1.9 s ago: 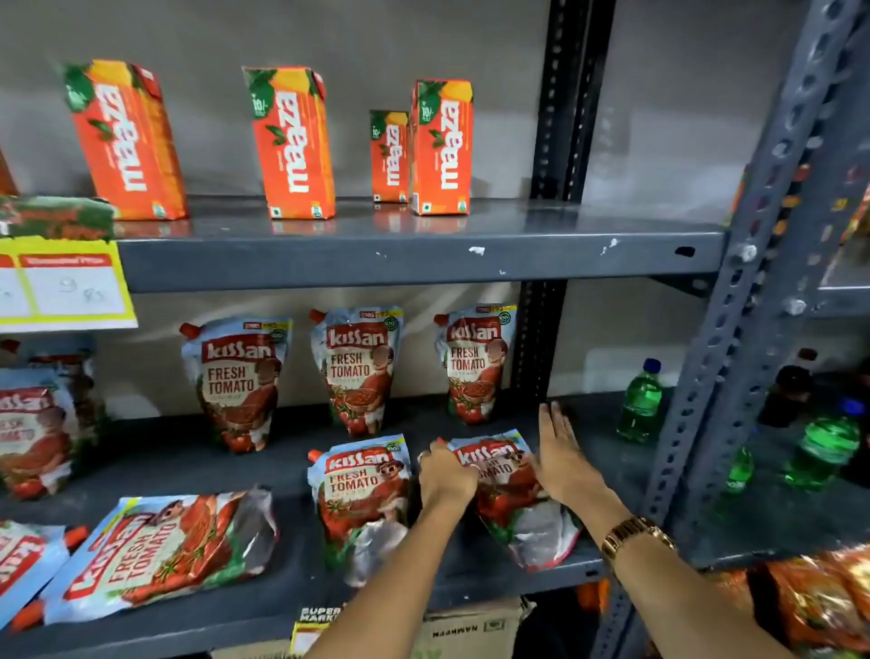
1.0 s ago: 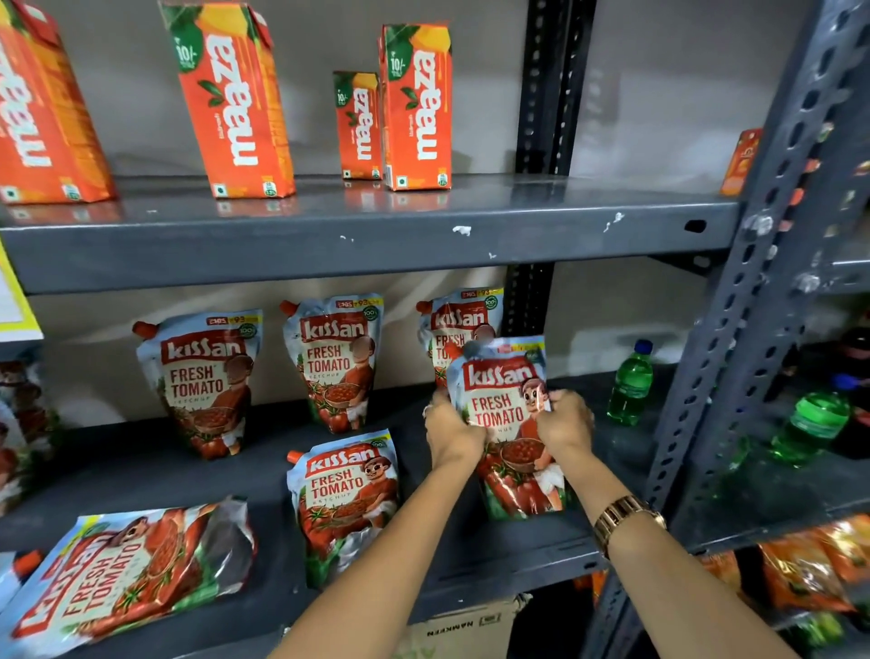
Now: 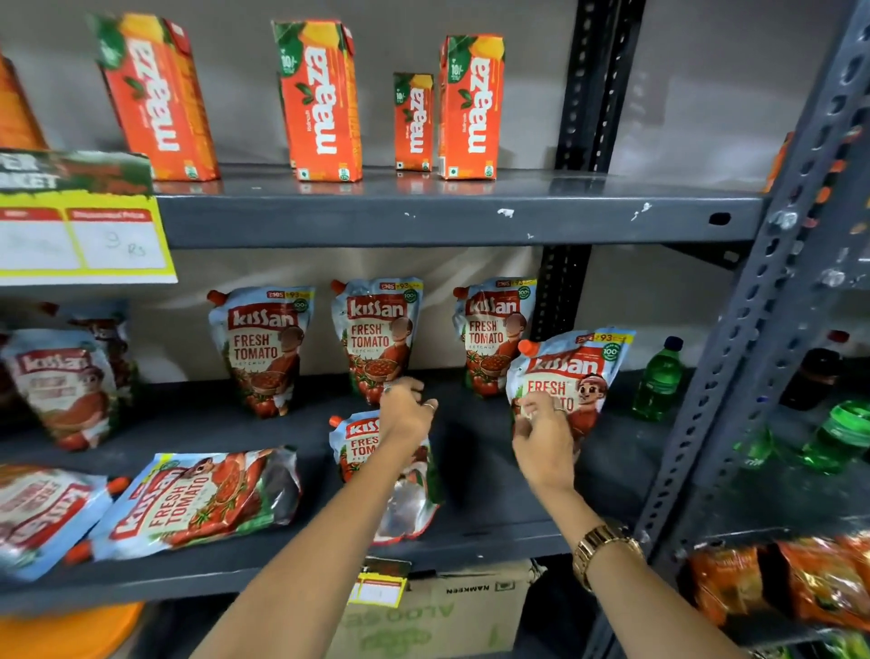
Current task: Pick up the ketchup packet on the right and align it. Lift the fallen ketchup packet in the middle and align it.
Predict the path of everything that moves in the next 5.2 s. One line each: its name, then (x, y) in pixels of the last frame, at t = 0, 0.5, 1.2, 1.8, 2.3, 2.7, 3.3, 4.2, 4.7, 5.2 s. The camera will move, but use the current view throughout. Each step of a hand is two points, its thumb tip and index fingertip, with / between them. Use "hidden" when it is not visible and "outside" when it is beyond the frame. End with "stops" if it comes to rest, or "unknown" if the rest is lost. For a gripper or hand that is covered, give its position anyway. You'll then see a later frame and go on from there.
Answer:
large Kissan ketchup pouch: (381, 473) (389, 470) (400, 430) (414, 405) stops
large Kissan ketchup pouch: (197, 500) (197, 500) (197, 500) (197, 500) (197, 500) (212, 495) (211, 497) (194, 510) (173, 431) (174, 430)
left hand: (431, 401)/(419, 389) (361, 451)/(332, 444) (373, 427)/(372, 420) (378, 423)/(366, 398) (260, 446)/(252, 425) (188, 507)/(140, 499) (171, 504)/(147, 517) (159, 504)/(134, 505) (117, 455)/(124, 424) (128, 451)/(129, 425)
right hand: (525, 421)/(524, 404) (434, 439)/(436, 429) (433, 421)/(426, 410) (447, 420)/(458, 405) (403, 448)/(411, 427) (319, 438)/(324, 427) (260, 456)/(269, 483) (223, 502)/(235, 493) (209, 462)/(206, 441) (199, 459)/(214, 444)

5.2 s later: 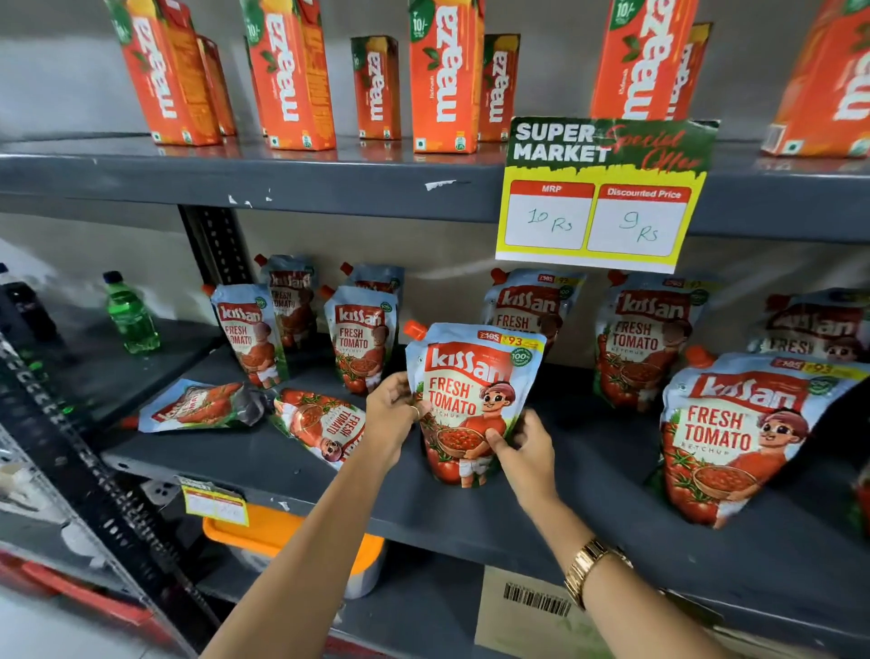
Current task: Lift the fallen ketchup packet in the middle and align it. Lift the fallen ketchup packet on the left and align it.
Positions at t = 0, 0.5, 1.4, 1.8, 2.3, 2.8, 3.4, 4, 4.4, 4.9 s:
small Kissan ketchup pouch: (324, 425) (324, 425) (339, 428) (341, 428) (326, 438) (327, 443) (304, 409) (330, 392) (339, 392) (337, 383)
left hand: (424, 410)/(420, 385) (370, 440)/(365, 420) (282, 408)/(269, 403) (294, 411)/(282, 424) (298, 463)/(268, 498) (280, 429)/(270, 457) (273, 464)/(270, 452) (314, 437)/(306, 414) (314, 432)/(316, 412) (230, 442)/(236, 427)
right hand: (485, 433)/(497, 422) (480, 459)/(497, 450) (345, 462)/(358, 436) (339, 469)/(345, 440) (370, 446)/(365, 422) (366, 434)/(397, 437) (350, 393)/(363, 360) (352, 422)/(358, 399) (360, 425)/(363, 408) (316, 428)/(315, 413)

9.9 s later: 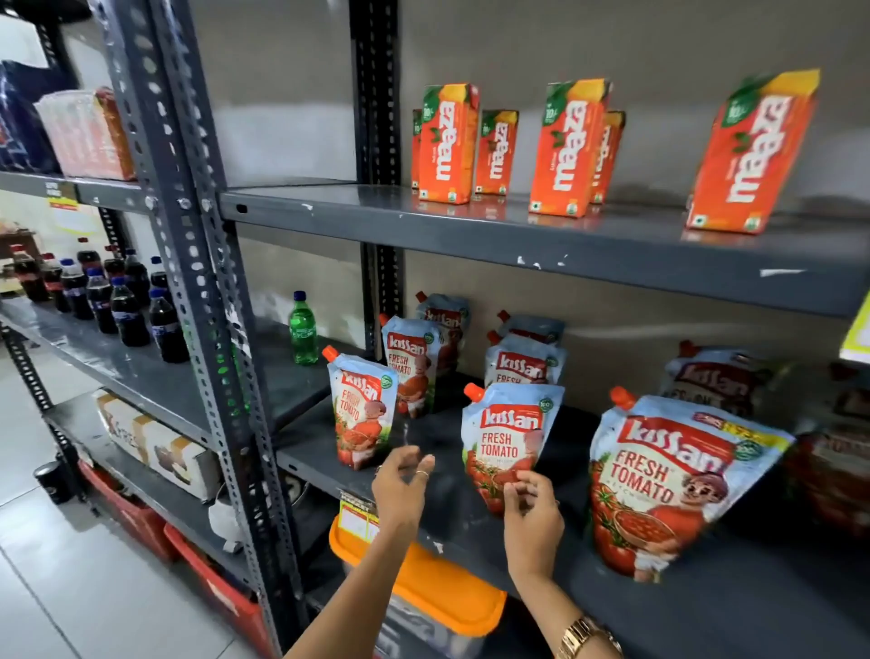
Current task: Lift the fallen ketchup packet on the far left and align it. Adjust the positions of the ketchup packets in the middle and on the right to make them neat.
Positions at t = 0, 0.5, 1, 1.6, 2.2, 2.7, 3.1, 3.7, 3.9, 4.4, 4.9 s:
large Kissan ketchup pouch: (666, 482) (666, 482) (666, 482) (666, 482) (666, 482) (652, 482) (693, 511) (716, 522) stops
small Kissan ketchup pouch: (504, 442) (505, 439) (475, 446) stops
left hand: (428, 456)/(419, 450) (482, 472)/(480, 471) (443, 470)/(446, 468) (441, 474)/(441, 469) (530, 497)/(536, 494) (617, 517)/(604, 499) (651, 549)/(632, 533) (733, 573)/(739, 599) (823, 610)/(825, 627) outside outside
right hand: (508, 486)/(514, 476) (504, 494)/(537, 469) (487, 504)/(498, 488) (513, 502)/(517, 490) (661, 536)/(700, 541) (651, 536)/(670, 536) (695, 569)/(712, 569) outside outside outside outside

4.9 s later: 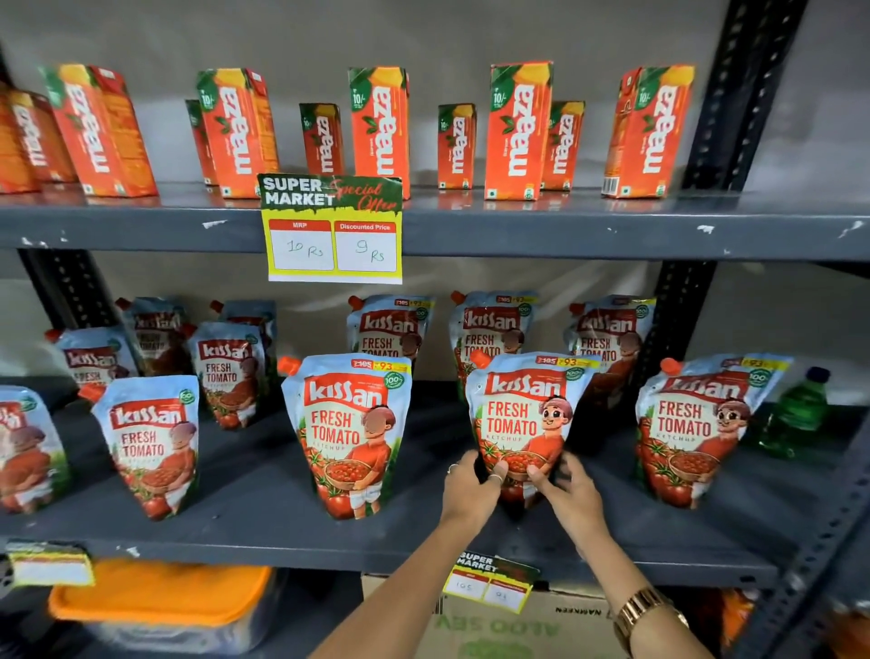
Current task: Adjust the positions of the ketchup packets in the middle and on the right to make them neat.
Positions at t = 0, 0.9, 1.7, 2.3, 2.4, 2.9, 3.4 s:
large Kissan ketchup pouch: (696, 429) (696, 429) (696, 429) (696, 429) (696, 429) (671, 429) (658, 439)
large Kissan ketchup pouch: (523, 425) (505, 434) stops
left hand: (504, 462)/(489, 456) (483, 467)/(462, 461) (507, 469)/(490, 477) (631, 461)/(625, 462) (646, 460)/(625, 446) (653, 450)/(634, 446) (639, 463)/(622, 458)
right hand: (528, 470)/(547, 451) (518, 484)/(530, 469) (620, 485)/(628, 466) (708, 467)/(734, 460) (704, 463)/(732, 455) (690, 456)/(689, 460) (683, 479)/(684, 471)

